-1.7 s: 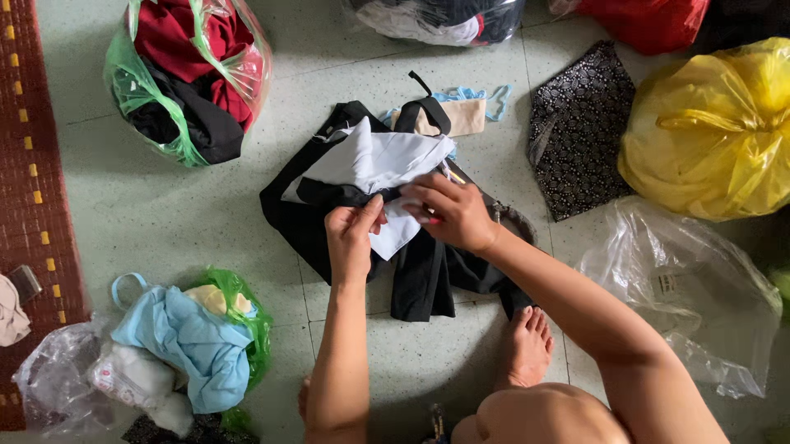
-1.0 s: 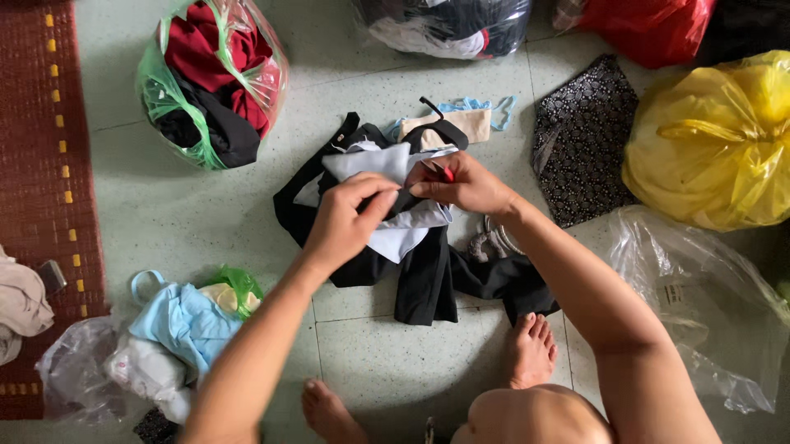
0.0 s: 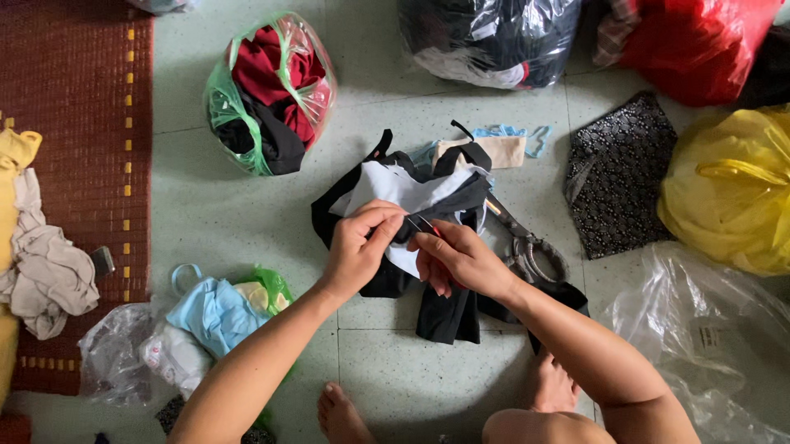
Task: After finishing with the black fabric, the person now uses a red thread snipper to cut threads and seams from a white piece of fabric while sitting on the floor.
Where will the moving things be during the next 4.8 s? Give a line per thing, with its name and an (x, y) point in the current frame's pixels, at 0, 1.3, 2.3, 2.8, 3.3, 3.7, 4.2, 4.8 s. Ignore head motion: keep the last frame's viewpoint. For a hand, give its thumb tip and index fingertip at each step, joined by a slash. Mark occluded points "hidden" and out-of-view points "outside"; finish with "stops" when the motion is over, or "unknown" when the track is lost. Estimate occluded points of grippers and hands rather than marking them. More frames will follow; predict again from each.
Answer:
red thread snipper: (431, 229) (483, 214) (471, 230) (463, 238) (469, 239) (466, 234) (462, 227) (462, 214)
left hand: (398, 215)/(407, 218) (384, 229)/(386, 237) (412, 233)/(410, 234) (413, 234)/(409, 234) (421, 243)/(422, 254) (416, 243)/(412, 260) (425, 242)/(421, 258) (427, 235)/(424, 234)
right hand: (419, 237)/(411, 255) (457, 218)/(454, 216) (444, 228)/(452, 239) (436, 237)/(449, 253) (443, 236)/(457, 249) (443, 247)/(448, 232) (434, 234)/(441, 240) (432, 226)/(437, 226)

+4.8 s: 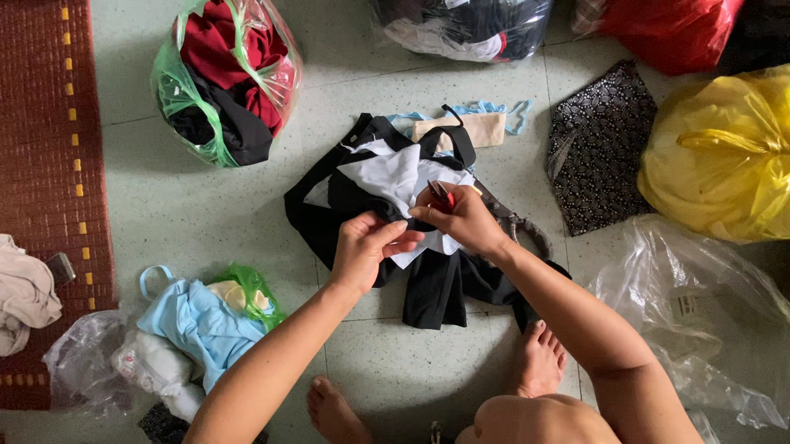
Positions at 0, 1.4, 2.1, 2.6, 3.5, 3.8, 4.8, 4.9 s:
red thread snipper: (443, 199) (445, 221) (449, 219) (447, 220) (430, 228) stops
white fabric piece with black band: (395, 194) (407, 187) stops
right hand: (412, 213)/(417, 212) (430, 230)/(427, 202) (425, 216)/(426, 215) (422, 218)/(425, 217) (423, 240)/(425, 224) (427, 236)/(429, 225) stops

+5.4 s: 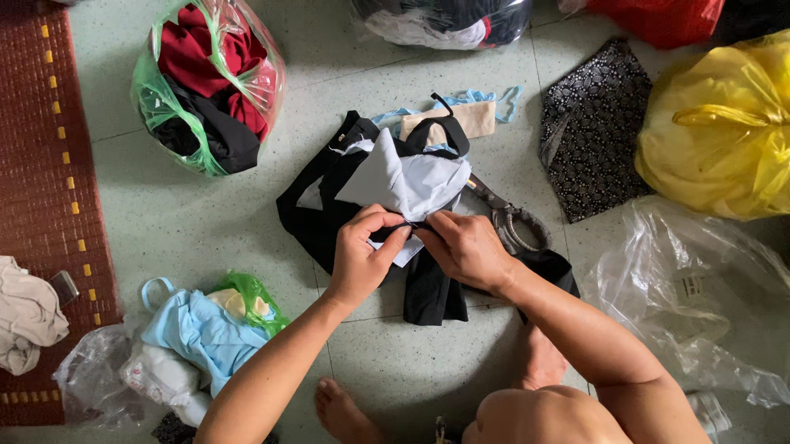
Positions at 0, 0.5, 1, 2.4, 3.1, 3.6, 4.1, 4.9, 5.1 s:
red thread snipper: (425, 228) (427, 226) (430, 226) (431, 227) (442, 219) (440, 234) (431, 224) stops
right hand: (420, 234)/(429, 231) (423, 233)/(430, 227) (426, 228)/(427, 233) (425, 228)/(428, 236) (422, 217)/(419, 213) (426, 246)/(430, 228) (424, 235)/(434, 231) stops

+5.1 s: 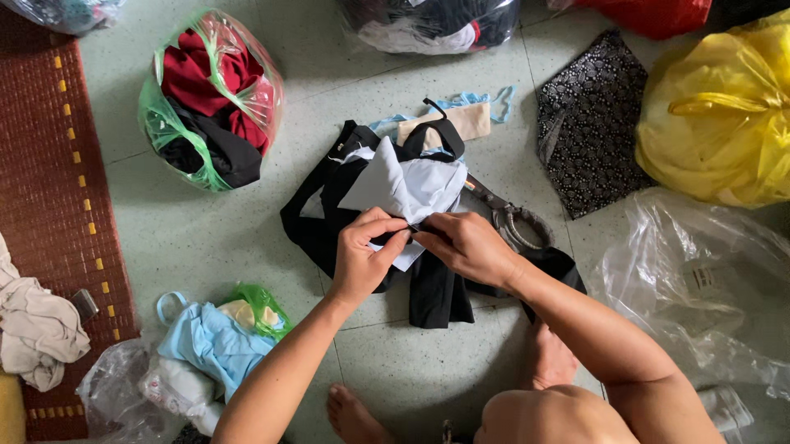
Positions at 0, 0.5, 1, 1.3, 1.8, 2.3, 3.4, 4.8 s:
red thread snipper: (430, 229) (462, 220) (429, 214) (459, 205) (427, 230) (425, 227) (428, 231) (459, 189)
left hand: (410, 231)/(410, 226) (364, 216)/(365, 213) (399, 230)/(399, 228) (396, 224)/(395, 221) (403, 226)/(403, 220) (407, 228)/(408, 222) (408, 228)/(408, 225) (407, 238)/(408, 233)
right hand: (420, 234)/(426, 237) (445, 223)/(448, 224) (412, 212)/(411, 210) (442, 217)/(452, 192) (417, 243)/(422, 229) (419, 238)/(427, 234) (420, 235)/(427, 237) (439, 201)/(450, 184)

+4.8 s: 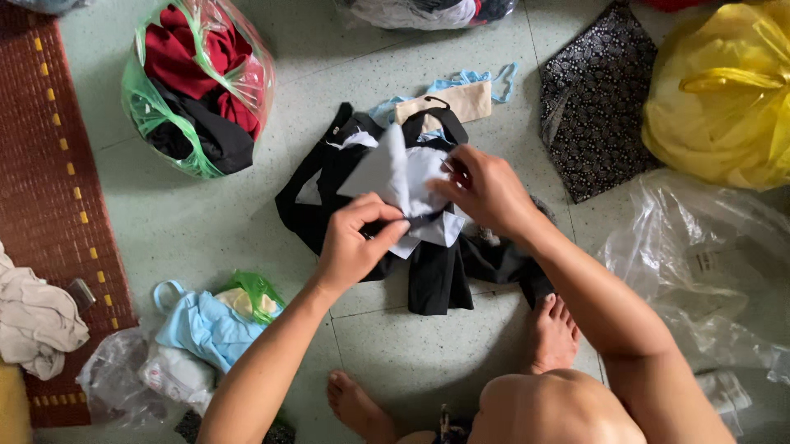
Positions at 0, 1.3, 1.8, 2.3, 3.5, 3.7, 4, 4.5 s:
red thread snipper: (458, 174) (429, 220) (432, 222) (433, 218) (435, 199) (449, 188) (432, 224) (426, 217)
left hand: (405, 225)/(405, 221) (411, 218)/(411, 215) (410, 220)/(412, 217) (409, 216)/(410, 211) (401, 213)/(401, 212) (396, 208)/(396, 206) (403, 210)/(402, 205) (405, 214)/(406, 210)
right hand: (438, 186)/(449, 168) (420, 229)/(426, 228) (422, 228)/(427, 231) (419, 224)/(423, 221) (410, 194)/(413, 196) (427, 202)/(437, 175) (422, 234)/(422, 216) (418, 228)/(424, 218)

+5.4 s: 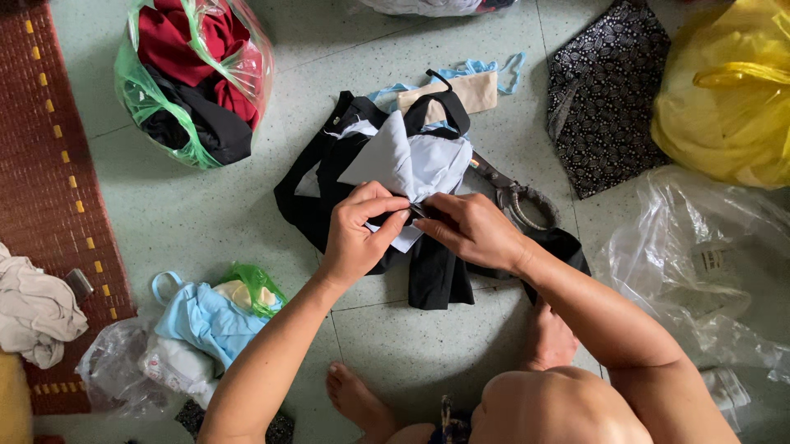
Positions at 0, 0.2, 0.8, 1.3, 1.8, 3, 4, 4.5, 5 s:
red thread snipper: (431, 213) (431, 211) (454, 192) (433, 183) (441, 187) (440, 213) (457, 210) (472, 197) (477, 184)
white fabric piece with black band: (405, 170) (404, 170) (398, 184) (396, 178) (398, 181) (397, 174) (395, 177) (407, 165) (413, 155)
left hand: (408, 209)/(413, 206) (410, 209)/(415, 207) (386, 215)/(389, 210) (391, 206)/(399, 206) (385, 202)/(388, 199) (390, 214)/(390, 217) (423, 257)/(427, 261) unknown
right hand: (421, 224)/(426, 217) (423, 216)/(426, 219) (426, 213)/(428, 180) (404, 191)/(404, 186) (411, 197)/(412, 194) (407, 209)/(413, 212) (431, 202)/(436, 203) (445, 186)/(448, 186) (454, 173)/(456, 172)

